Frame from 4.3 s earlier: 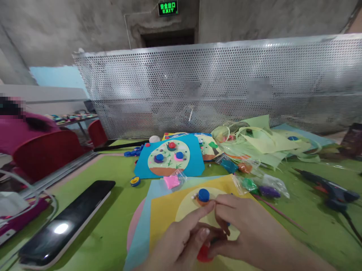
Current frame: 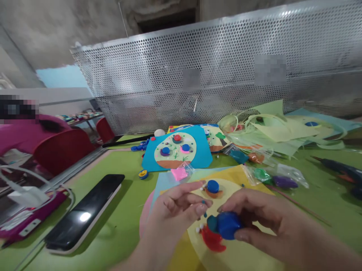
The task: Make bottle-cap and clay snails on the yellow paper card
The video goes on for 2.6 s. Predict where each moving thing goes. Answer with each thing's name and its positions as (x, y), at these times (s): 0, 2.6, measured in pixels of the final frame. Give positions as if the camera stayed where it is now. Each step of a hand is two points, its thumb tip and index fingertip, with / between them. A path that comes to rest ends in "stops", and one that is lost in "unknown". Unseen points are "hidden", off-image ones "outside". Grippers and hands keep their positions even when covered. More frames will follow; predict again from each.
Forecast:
tiny teal clay piece: (204, 203) (212, 207)
left hand: (208, 201)/(203, 186) (193, 202)/(159, 162)
right hand: (233, 233)/(222, 221) (234, 226)/(228, 215)

